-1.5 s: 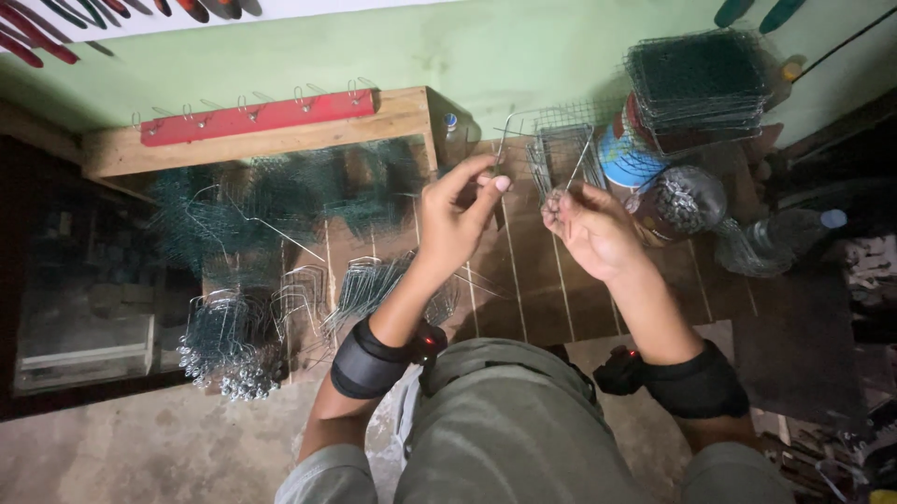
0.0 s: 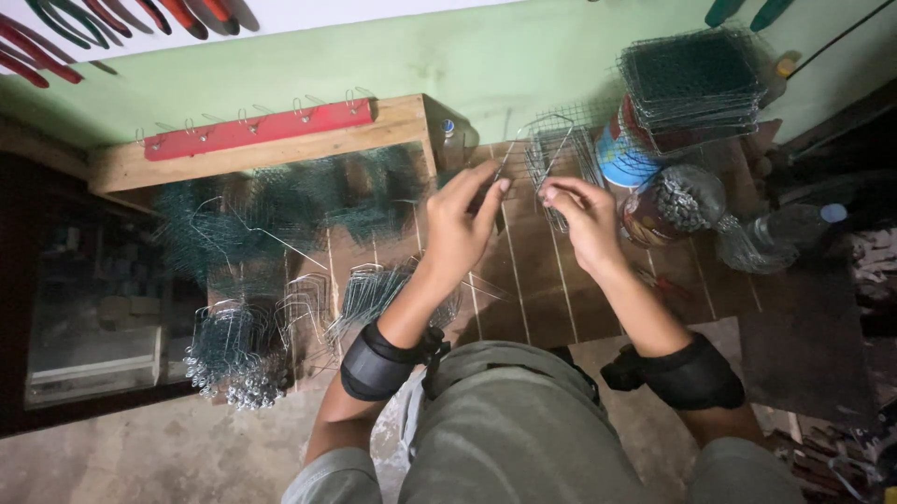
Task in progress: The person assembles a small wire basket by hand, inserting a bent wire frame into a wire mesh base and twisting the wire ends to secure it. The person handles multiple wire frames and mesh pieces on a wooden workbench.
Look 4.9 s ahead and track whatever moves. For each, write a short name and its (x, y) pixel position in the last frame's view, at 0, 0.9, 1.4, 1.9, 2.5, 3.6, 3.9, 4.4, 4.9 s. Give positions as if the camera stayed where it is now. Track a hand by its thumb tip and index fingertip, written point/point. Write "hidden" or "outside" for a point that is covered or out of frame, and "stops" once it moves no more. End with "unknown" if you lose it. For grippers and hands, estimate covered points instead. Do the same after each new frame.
bent silver wire frame: (527, 175) (520, 167) (519, 162) (541, 171) (542, 180) stops
small green wire mesh piece: (527, 165) (520, 156) (520, 153) (540, 162) (541, 180) (548, 187) (547, 190) (546, 183) (550, 190)
left hand: (503, 184)/(495, 165) (494, 177)/(490, 156) (492, 175)/(490, 155) (494, 194)/(501, 169) (501, 210)/(504, 187) (515, 198)/(496, 170) (512, 202)/(492, 175) (516, 218)/(509, 175) (513, 192)/(508, 184)
right hand: (550, 194)/(544, 183) (553, 193)/(549, 186) (566, 187)/(556, 183) (573, 188)/(566, 189) (573, 199)/(568, 202) (581, 199)/(577, 198) (579, 194)/(575, 203) (577, 187)/(574, 195) (585, 197)/(581, 195)

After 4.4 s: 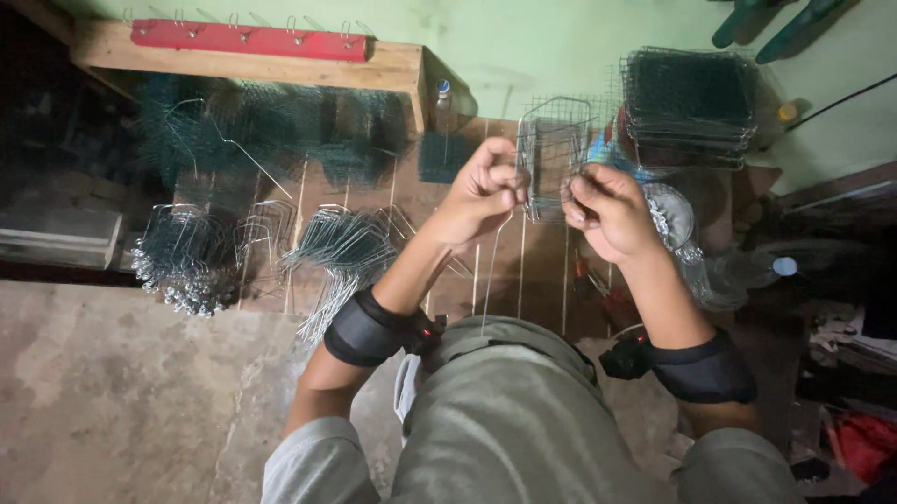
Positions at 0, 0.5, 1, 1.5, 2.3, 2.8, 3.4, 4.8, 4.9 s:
bent silver wire frame: (549, 168) (552, 170) (514, 187) (507, 177) (524, 187) (557, 207) (543, 196) (532, 192) (534, 194)
small green wire mesh piece: (549, 171) (551, 178) (514, 192) (507, 186) (525, 198) (548, 217) (537, 204) stops
left hand: (512, 200)/(515, 154) (514, 172)/(511, 163) (487, 182)/(485, 178) (472, 182)/(473, 173) (489, 192)/(492, 178) (513, 207)/(521, 195) (507, 203)/(507, 194) stops
right hand: (579, 182)/(574, 189) (585, 193)/(581, 190) (545, 211)/(545, 206) (538, 205)/(536, 200) (571, 197)/(561, 193) (574, 240)/(584, 246) (570, 212)/(570, 206) (571, 209)/(560, 201) (567, 212)/(560, 203)

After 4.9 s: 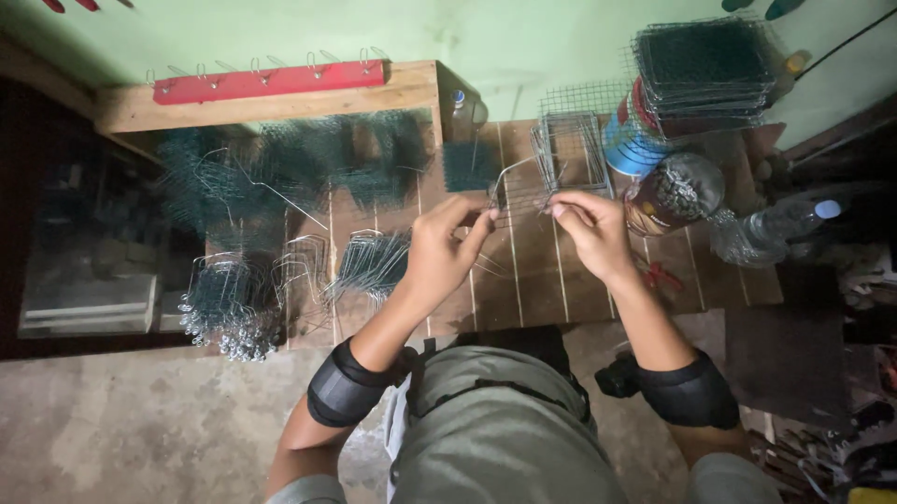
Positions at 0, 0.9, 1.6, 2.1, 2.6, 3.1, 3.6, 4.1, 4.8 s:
bent silver wire frame: (523, 196) (512, 192) (522, 192) (529, 184) (525, 184) (532, 187) (550, 176) (548, 173) (550, 163)
small green wire mesh piece: (523, 207) (514, 203) (521, 201) (524, 196) (521, 190) (531, 196) (545, 183) (543, 181) (543, 172)
left hand: (492, 214)/(490, 205) (481, 202)/(483, 195) (479, 199)/(493, 186) (492, 199)/(500, 166) (490, 183)/(479, 160) (496, 219)/(500, 172) (511, 177)/(507, 166) (509, 169)/(507, 163) (494, 163)/(506, 159)
right hand: (559, 209)/(552, 201) (554, 212)/(544, 211) (553, 202)/(545, 204) (551, 197)/(544, 199) (552, 193)/(549, 198) (559, 204)/(552, 205) (571, 195)/(563, 189) (569, 203)/(559, 192) (579, 188)/(570, 181)

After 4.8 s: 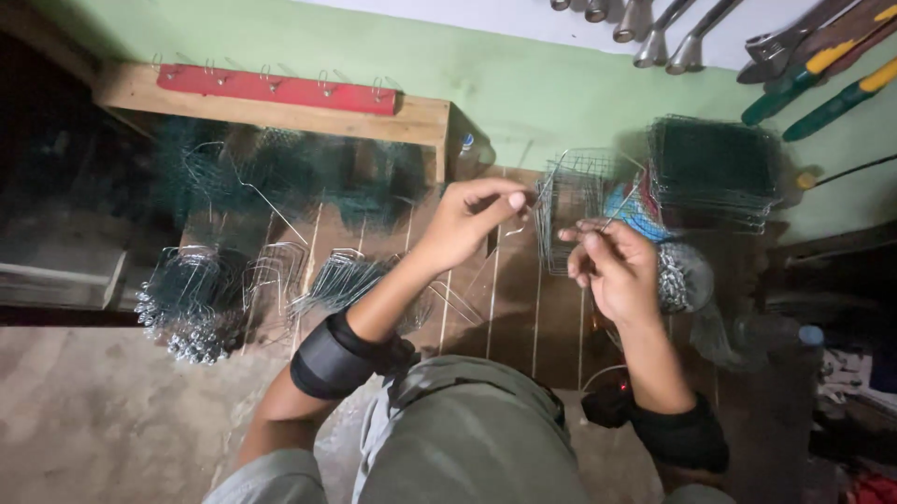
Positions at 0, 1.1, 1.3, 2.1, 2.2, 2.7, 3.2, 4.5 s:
bent silver wire frame: (569, 210) (543, 232) (545, 226) (541, 231) (543, 225) (535, 231) (567, 256) (560, 231)
small green wire mesh piece: (561, 217) (538, 236) (540, 229) (536, 236) (538, 231) (535, 239) (557, 267) (555, 236)
left hand: (518, 201)/(529, 199) (504, 233)/(512, 194) (505, 213)/(489, 175) (502, 236)/(508, 194) (505, 227)/(505, 181) (505, 234)/(508, 207) (525, 256)/(542, 231) (525, 237)/(533, 209)
right hand: (591, 238)/(583, 230) (572, 230)/(563, 233) (572, 224)/(564, 226) (563, 235)/(555, 240) (566, 235)/(559, 235) (579, 237)/(575, 231) (593, 274)/(600, 285) (588, 247)/(592, 248)

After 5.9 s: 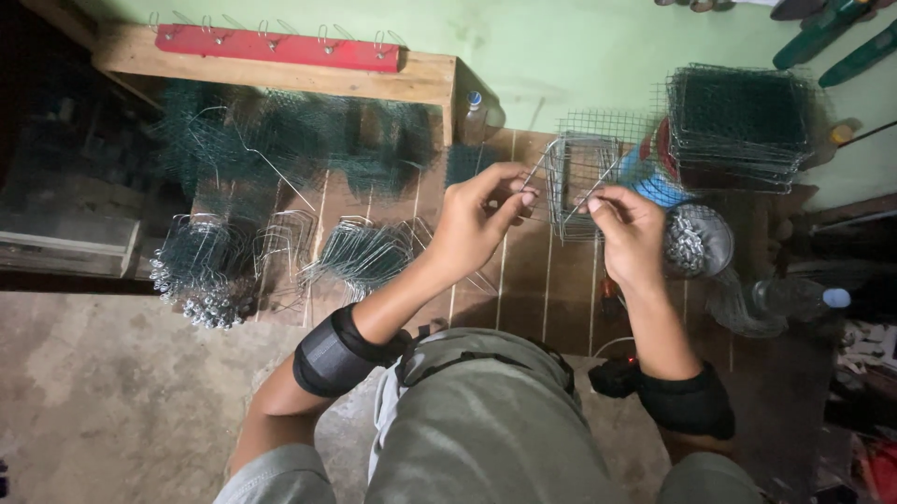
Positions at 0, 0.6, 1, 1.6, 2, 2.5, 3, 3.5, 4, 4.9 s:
bent silver wire frame: (566, 190) (551, 194) (550, 202) (524, 220) (471, 232) (421, 242) (421, 236) (454, 254) (514, 241) (531, 237)
small green wire mesh piece: (561, 199) (548, 203) (547, 213) (522, 232) (469, 243) (413, 246) (415, 244) (448, 268) (509, 252) (530, 243)
left hand: (526, 198)/(527, 171) (516, 202)/(516, 179) (514, 213)/(514, 188) (480, 221)/(485, 202) (432, 233)/(438, 229) (383, 218)/(389, 218) (393, 205)/(402, 205) (424, 223)/(435, 223) (477, 250)/(482, 238) (500, 245)/(498, 235)
right hand: (591, 203)/(589, 196) (588, 212)/(585, 202) (593, 220)/(588, 213) (573, 216)/(568, 208) (518, 211)/(511, 209) (473, 240)/(459, 237) (460, 252)/(452, 248) (487, 270)/(483, 274) (557, 239)/(549, 224) (572, 237)/(570, 224)

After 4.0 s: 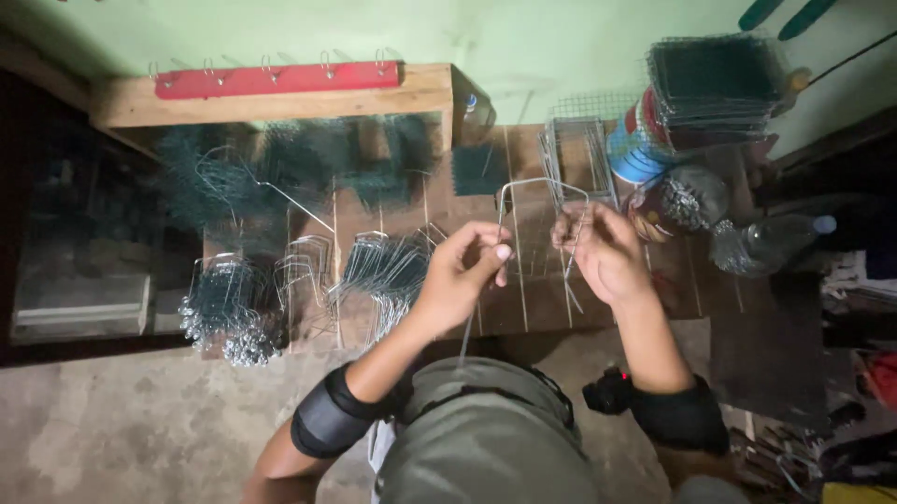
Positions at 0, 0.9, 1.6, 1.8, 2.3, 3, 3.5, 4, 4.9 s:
bent silver wire frame: (540, 238) (553, 232) (521, 218) (518, 218) (527, 223) (518, 219) (510, 215) (525, 213) (523, 228)
small green wire mesh piece: (537, 249) (553, 237) (521, 227) (518, 226) (526, 227) (516, 227) (508, 228) (523, 223) (523, 225)
left hand: (506, 252)/(509, 240) (529, 245)/(525, 235) (496, 233)/(495, 228) (497, 233)/(491, 221) (502, 236)/(497, 223) (495, 230)/(490, 216) (486, 233)/(484, 223) (489, 230)/(489, 210) (515, 225)/(505, 208)
right hand: (581, 229)/(571, 216) (588, 225)/(585, 213) (565, 214)/(568, 217) (554, 216)/(548, 206) (557, 219)/(551, 218) (559, 213)/(547, 211) (541, 222)/(533, 223) (553, 208)/(538, 201) (533, 222)/(517, 217)

